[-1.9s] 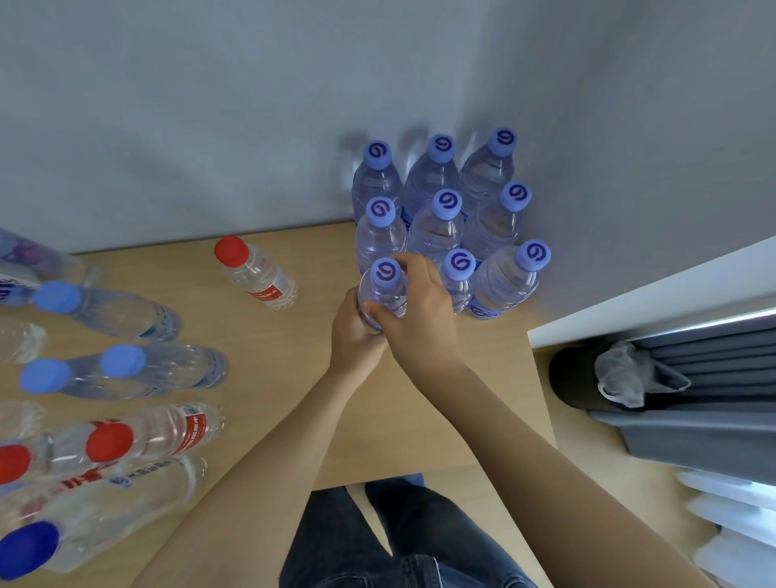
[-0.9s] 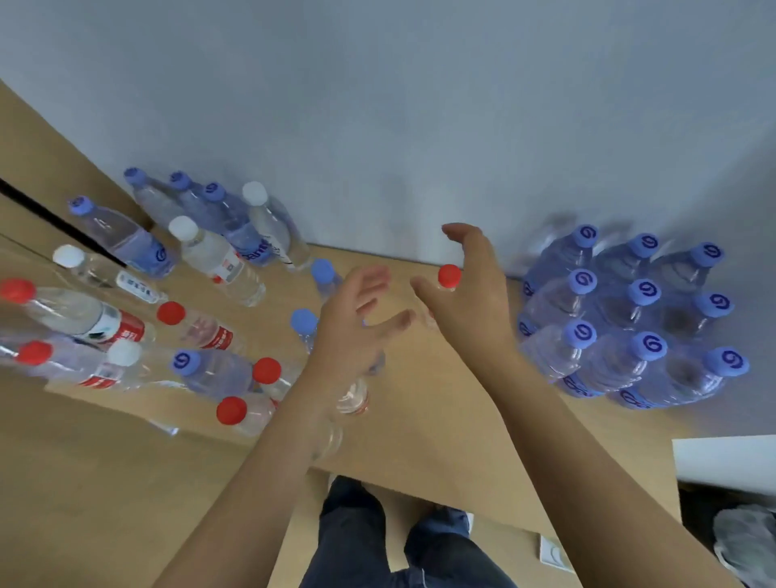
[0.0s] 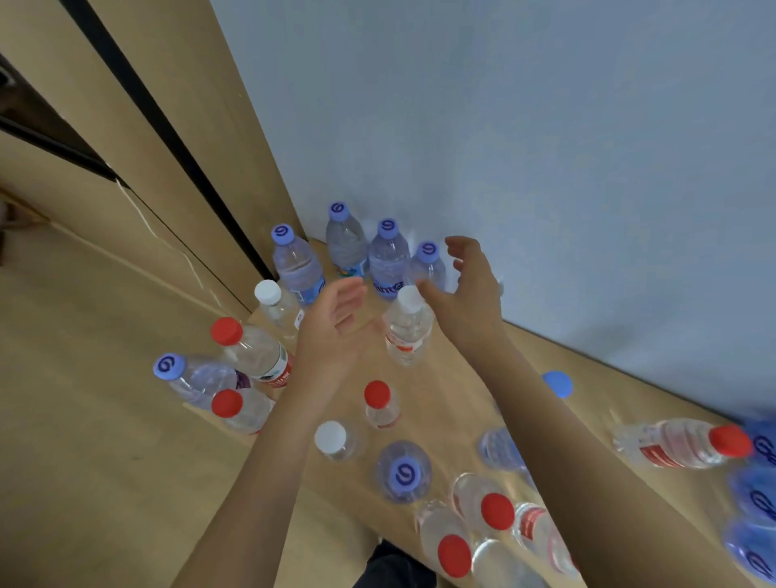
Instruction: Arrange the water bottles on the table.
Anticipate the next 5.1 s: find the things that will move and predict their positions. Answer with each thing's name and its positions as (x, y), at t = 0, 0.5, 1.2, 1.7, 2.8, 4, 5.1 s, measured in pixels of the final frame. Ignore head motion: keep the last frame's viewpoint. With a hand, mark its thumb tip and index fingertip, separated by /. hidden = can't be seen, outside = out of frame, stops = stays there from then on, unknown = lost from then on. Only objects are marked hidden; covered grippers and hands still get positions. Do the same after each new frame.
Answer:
purple-capped Ganten water bottle: (427, 269) (423, 277) (430, 247) (515, 234) outside outside outside
left hand: (387, 315)/(365, 280) (371, 301)/(355, 274) (372, 295)/(357, 265) (510, 336)/(487, 258) outside outside unknown
right hand: (420, 278)/(445, 242) (410, 269)/(430, 246) (416, 238)/(426, 227) (522, 195)/(531, 188) outside outside unknown

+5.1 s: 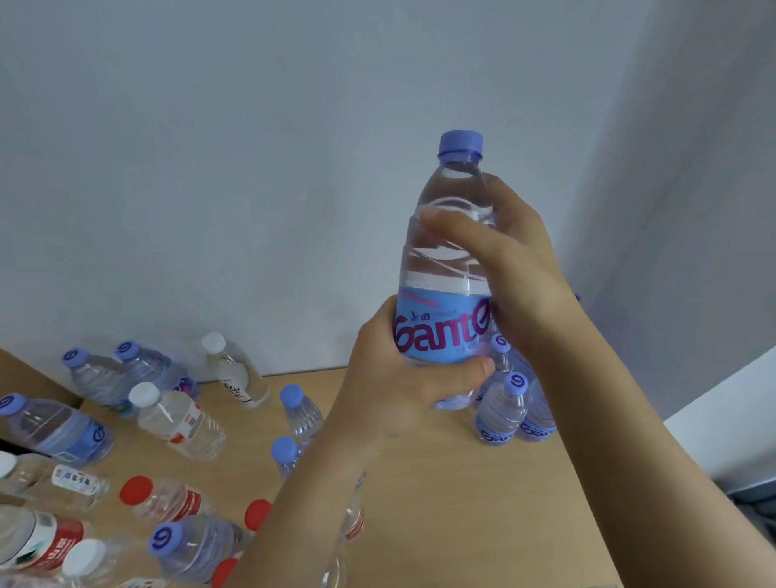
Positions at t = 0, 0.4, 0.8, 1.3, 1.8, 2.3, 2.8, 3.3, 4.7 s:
purple-capped Ganten water bottle: (447, 273) (483, 296) (557, 332) (665, 386) (654, 440) (642, 468) (632, 452) (622, 437) (480, 467)
left hand: (488, 372)/(465, 314) (503, 394)/(491, 337) (570, 430)/(565, 381) (665, 469)/(635, 414) (649, 510)/(620, 445) (635, 523)/(625, 468) (626, 492)/(606, 446) (614, 475)/(581, 432) (189, 455)/(156, 429)
right hand: (426, 218)/(433, 198) (460, 241)/(464, 221) (523, 270)/(521, 260) (650, 337)/(639, 331) (644, 425)/(637, 395) (640, 474)/(635, 433) (630, 468)/(624, 421) (619, 452)/(613, 407) (230, 417)/(236, 358)

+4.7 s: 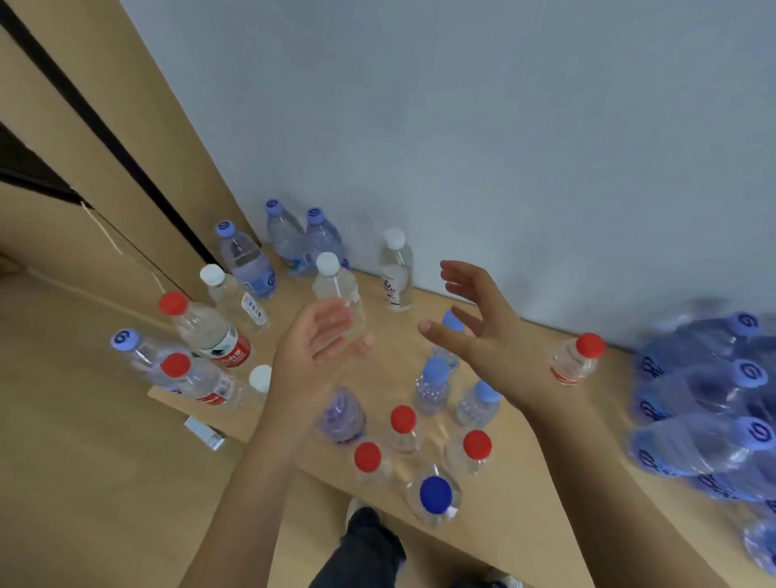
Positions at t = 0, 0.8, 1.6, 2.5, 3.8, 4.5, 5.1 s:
purple-capped Ganten water bottle: (324, 240) (324, 240) (318, 241) (281, 182) (554, 210) outside outside
left hand: (371, 341)/(351, 304) (268, 271)/(251, 247) (291, 255)/(280, 240) (303, 239)/(283, 201) (575, 315)/(547, 260) outside outside/(761, 527)
right hand: (420, 324)/(440, 265) (287, 225)/(299, 186) (311, 242)/(318, 221) (271, 169)/(269, 136) (536, 123)/(558, 108) outside outside

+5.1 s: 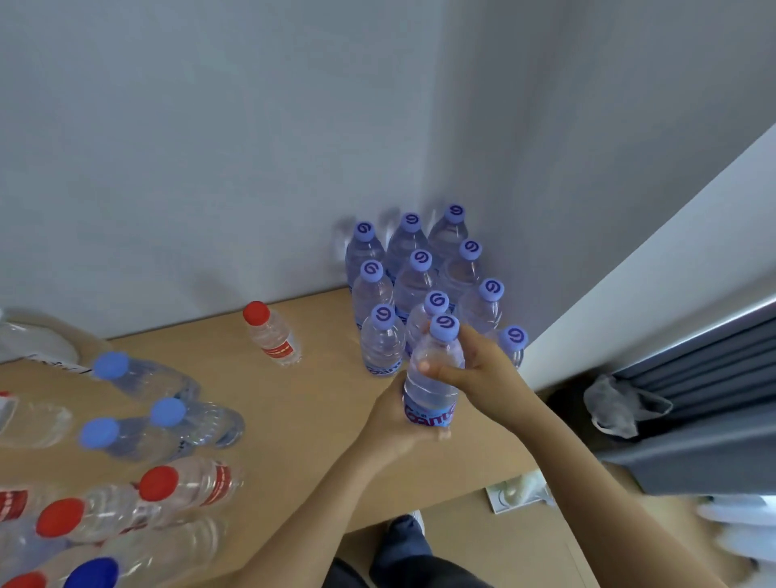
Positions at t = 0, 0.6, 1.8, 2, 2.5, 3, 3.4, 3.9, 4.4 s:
purple-capped Ganten water bottle: (434, 372) (445, 393) (421, 377) stops
left hand: (451, 431)/(435, 376) (454, 411)/(449, 384) (375, 399)/(346, 355) (250, 398)/(206, 357) outside outside outside outside outside
right hand: (419, 359)/(423, 332) (443, 406)/(445, 359) (365, 315)/(380, 280) (235, 318)/(251, 277) outside outside outside outside outside

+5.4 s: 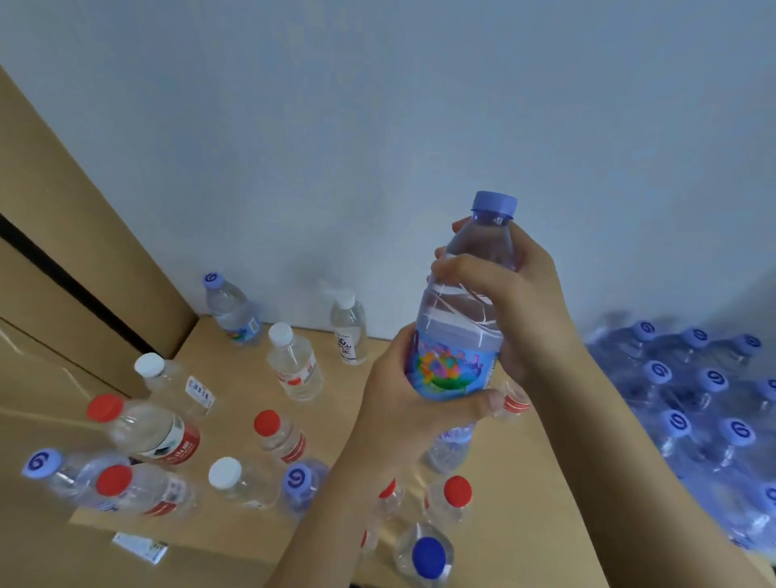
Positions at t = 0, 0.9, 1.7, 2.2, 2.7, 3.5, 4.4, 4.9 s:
purple-capped Ganten water bottle: (462, 313) (559, 317) (609, 307) (644, 324) (657, 362) (661, 465) (646, 528) (642, 496)
left hand: (493, 398)/(456, 335) (598, 419)/(565, 357) (639, 409)/(601, 340) (674, 442)/(636, 362) (701, 475)/(677, 409) (668, 556)/(651, 490) (646, 546)/(653, 525) (632, 515)/(618, 501)
right hand: (440, 269)/(448, 241) (564, 263)/(579, 240) (624, 263)/(632, 240) (663, 282)/(666, 246) (696, 279)/(669, 275) (682, 430)/(672, 419) (661, 547)/(673, 498) (661, 511)/(670, 465)

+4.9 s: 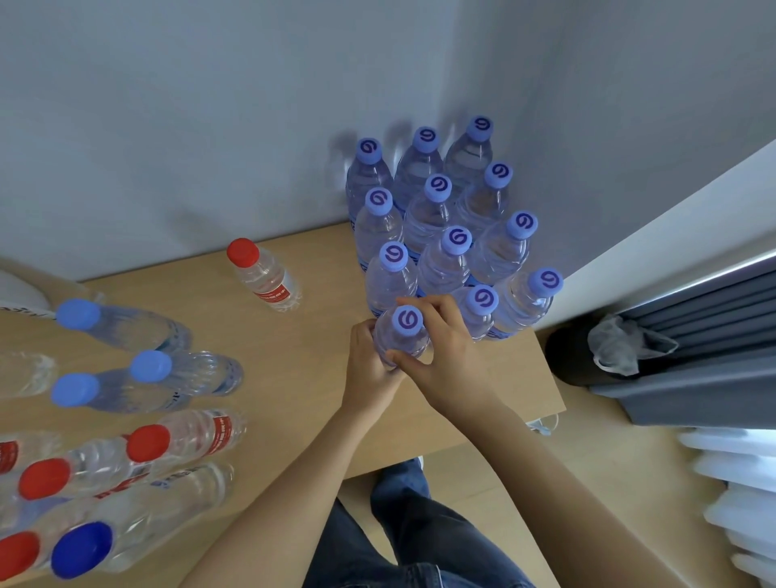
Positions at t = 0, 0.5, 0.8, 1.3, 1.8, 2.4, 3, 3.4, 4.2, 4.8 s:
left hand: (408, 352)/(397, 344) (385, 364)/(365, 320) (252, 337)/(204, 284) outside outside outside outside outside outside outside
right hand: (395, 351)/(401, 300) (354, 320)/(377, 251) (222, 305)/(234, 220) outside outside outside outside unknown

